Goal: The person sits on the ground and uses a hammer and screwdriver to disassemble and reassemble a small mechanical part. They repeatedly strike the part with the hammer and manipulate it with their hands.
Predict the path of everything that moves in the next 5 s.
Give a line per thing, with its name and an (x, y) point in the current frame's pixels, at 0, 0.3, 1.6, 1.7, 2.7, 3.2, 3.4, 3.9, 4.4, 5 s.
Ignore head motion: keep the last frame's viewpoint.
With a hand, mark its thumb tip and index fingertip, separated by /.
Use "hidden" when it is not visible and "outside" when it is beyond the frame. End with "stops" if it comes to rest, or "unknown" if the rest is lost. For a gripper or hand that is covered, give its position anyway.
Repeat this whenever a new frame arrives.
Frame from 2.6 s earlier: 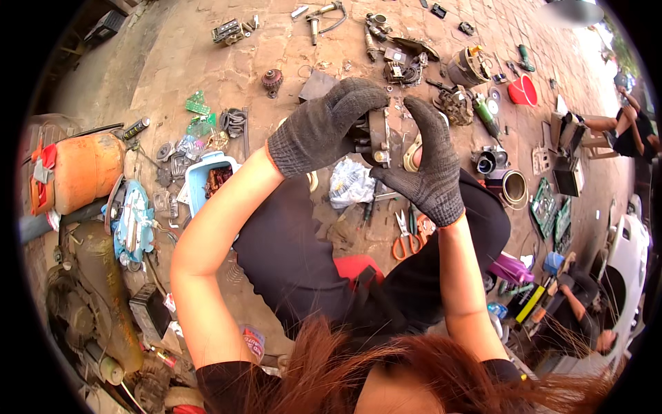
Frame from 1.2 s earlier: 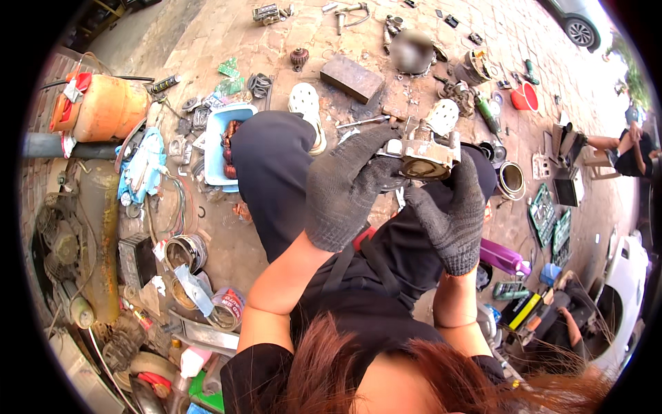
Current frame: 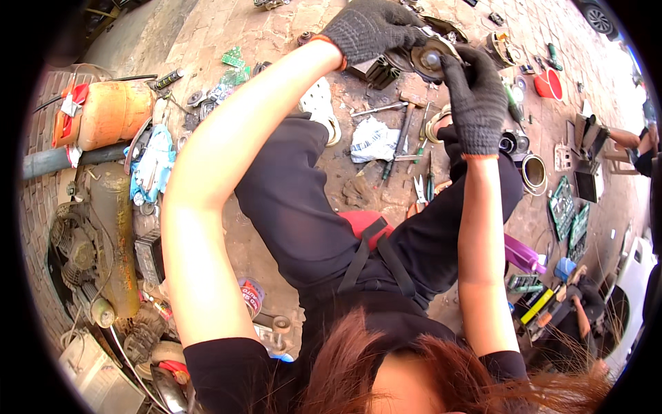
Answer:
metal mechanical part with gear: (426, 58) (371, 49) (355, 81) stops
sledge hammer: (408, 116) (408, 116) (408, 116) (408, 116) (404, 94) (406, 99) (404, 100) (416, 78) (391, 59) (415, 58)
steel punch chisel: hidden hidden hidden hidden (387, 53) hidden hidden hidden hidden (355, 49)
light blue rag: (374, 141) (374, 141) (374, 141) (374, 141) (374, 141) (374, 141) (374, 141) (374, 141) (378, 131) (380, 105)
left hand: (416, 40)/(414, 30) (365, 44)/(365, 38) (350, 76)/(348, 74) (350, 75)/(348, 74) (390, 66)/(382, 60) (362, 40)/(352, 40) (365, 40)/(355, 38) (369, 41)/(358, 39) (366, 43)/(353, 43) (365, 45)/(353, 44)
right hand: (441, 61)/(455, 54) (383, 56)/(392, 51) (362, 89)/(368, 93) (364, 89)/(369, 92) (406, 120)/(418, 126) (411, 124)/(421, 126) (418, 113)/(417, 121) (436, 74)/(423, 78) (400, 71)/(403, 79) (414, 77)/(411, 82)

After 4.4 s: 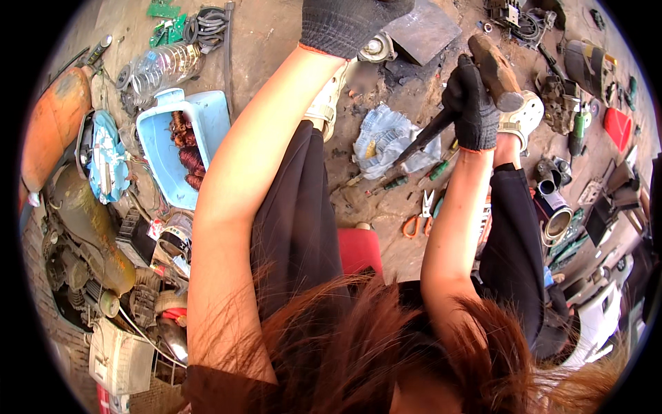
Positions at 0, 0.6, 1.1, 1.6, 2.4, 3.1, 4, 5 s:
sledge hammer: (474, 93) (528, 117) (604, 116) (643, 239) hidden (519, 83) hidden (612, 120)
steel punch chisel: hidden (382, 1) outside outside (267, 2) (319, 30) (437, 19) outside
light blue rag: (393, 142) (406, 93) (401, 104) stops
left hand: outside outside outside (406, 6)/outside (317, 30)/(304, 9) (368, 31)/(361, 17) (439, 29)/(431, 12) (404, 5)/outside
right hand: (464, 62)/(464, 78) (485, 86)/(475, 87) (565, 76)/(523, 89) unknown

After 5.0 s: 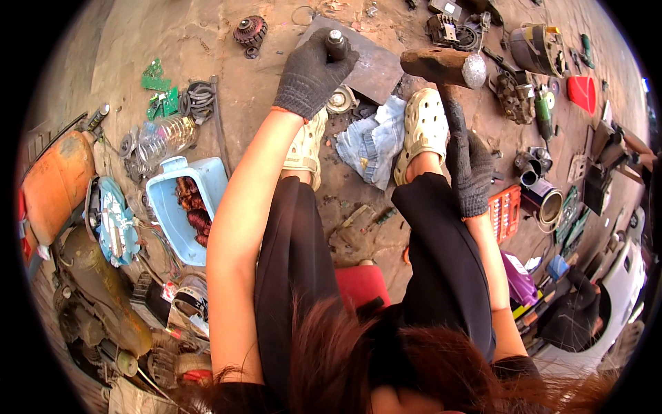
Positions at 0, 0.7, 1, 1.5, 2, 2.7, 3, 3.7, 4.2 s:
metal mechanical part with gear: (339, 99) (339, 99) (346, 99) (380, 125) (372, 146) (371, 144) (381, 154) (386, 154) (390, 161)
sledge hammer: (450, 93) (469, 104) (460, 104) stops
steel punch chisel: (335, 45) (401, 165) (397, 162) hidden hidden hidden hidden hidden hidden
left hand: (354, 57)/(339, 48) (387, 133)/(382, 86) (349, 100)/(332, 74) (380, 152)/(362, 79) (374, 156)/(364, 89) (388, 173)/(377, 100) (393, 190)/(374, 108) unknown
right hand: (452, 135)/(453, 142) (467, 131)/(477, 137) (463, 121)/(472, 118) (370, 167)/(382, 83) (365, 192)/(378, 100) (384, 141)/(387, 105) (398, 140)/(393, 110) (401, 142)/(395, 112) (392, 146)/(397, 116)

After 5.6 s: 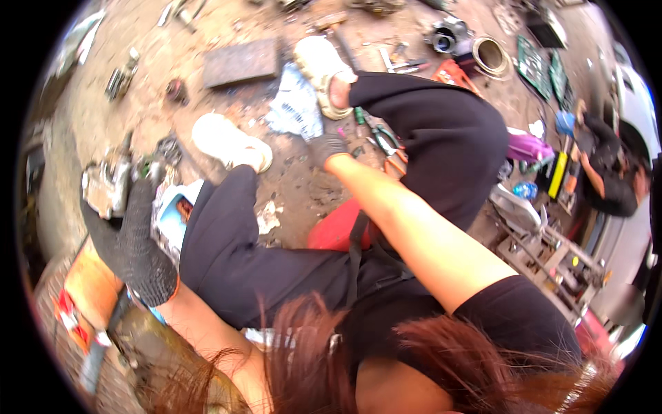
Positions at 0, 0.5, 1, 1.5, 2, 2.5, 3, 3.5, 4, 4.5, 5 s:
metal mechanical part with gear: (109, 186) (112, 164) (116, 142) (116, 150) (157, 123) (179, 124) (304, 196) (332, 236) (185, 161) (154, 107) (157, 108)
long screwdriver: hidden hidden hidden hidden hidden hidden (424, 16) (358, 191) (278, 243) (275, 227) (278, 218)
left hand: (133, 186)/(112, 166) (119, 136)/(104, 128) (118, 136)/(101, 132) (143, 145)/(98, 136) (205, 114)/(123, 99) (220, 141)/(119, 108) (333, 199)/(239, 155) (323, 297)/(259, 269) (124, 173)/(161, 141) (100, 130)/(137, 96) (104, 126)/(136, 95)
right hand: (303, 142)/(301, 131) (155, 49)/(163, 37) (332, 59)/(337, 57) (379, 95)/(389, 95) (374, 87)/(380, 91) (365, 83)/(368, 89) (416, 134)/(396, 77) (355, 253)/(345, 222) (326, 295)/(306, 232) (353, 298)/(319, 221) (363, 288)/(323, 213)

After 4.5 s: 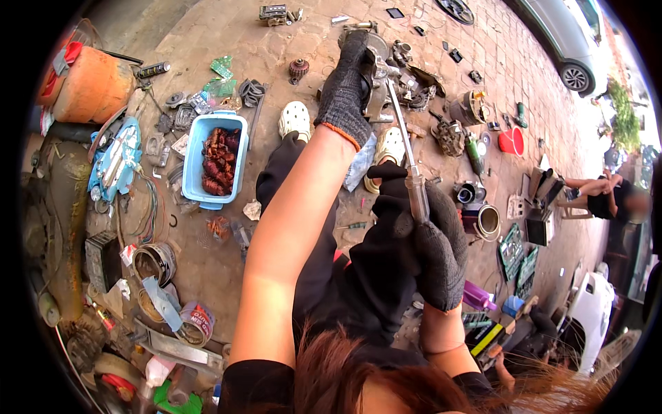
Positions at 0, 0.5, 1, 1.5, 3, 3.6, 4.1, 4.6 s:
metal mechanical part with gear: (376, 72) (374, 74) (370, 72) (367, 68) (372, 78) (393, 78) (401, 76) (387, 70)
long screwdriver: (412, 169) (415, 167) (416, 164) (423, 164) (447, 151) (450, 165) (460, 160) (456, 148)
left hand: (354, 38)/(372, 57) (358, 41)/(369, 55) (359, 40)/(367, 57) (357, 38)/(361, 50) (375, 31)/(370, 51) (393, 36)/(389, 37) (403, 34)/(397, 32) (375, 25)/(377, 29)
right hand: (424, 227)/(417, 189) (431, 224)/(421, 187) (439, 222)/(421, 188) (460, 217)/(423, 186) (459, 200)/(465, 156) (469, 198)/(455, 184) (494, 178)/(452, 173) (477, 184)/(473, 158)

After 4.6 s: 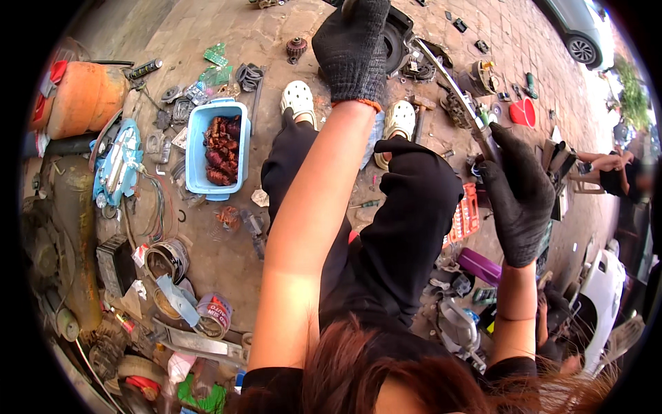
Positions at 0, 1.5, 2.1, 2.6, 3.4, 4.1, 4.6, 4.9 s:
metal mechanical part with gear: (395, 39) (390, 38) (388, 35) (381, 34) (388, 35) (386, 37) (396, 36) (393, 34)
long screwdriver: (477, 124) (480, 125) (487, 125) (493, 118) (482, 123) (479, 123) (481, 111) (476, 115)
left hand: outside outside/(377, 4) outside/(370, 0) outside outside outside/(367, 11) outside outside
right hand: (501, 165)/(495, 135) (513, 162)/(502, 123) (549, 154)/(493, 141) (518, 167)/(540, 122) (525, 139)/(481, 154) (488, 168)/(476, 166) (484, 147)/(499, 123) (484, 155)/(481, 136)

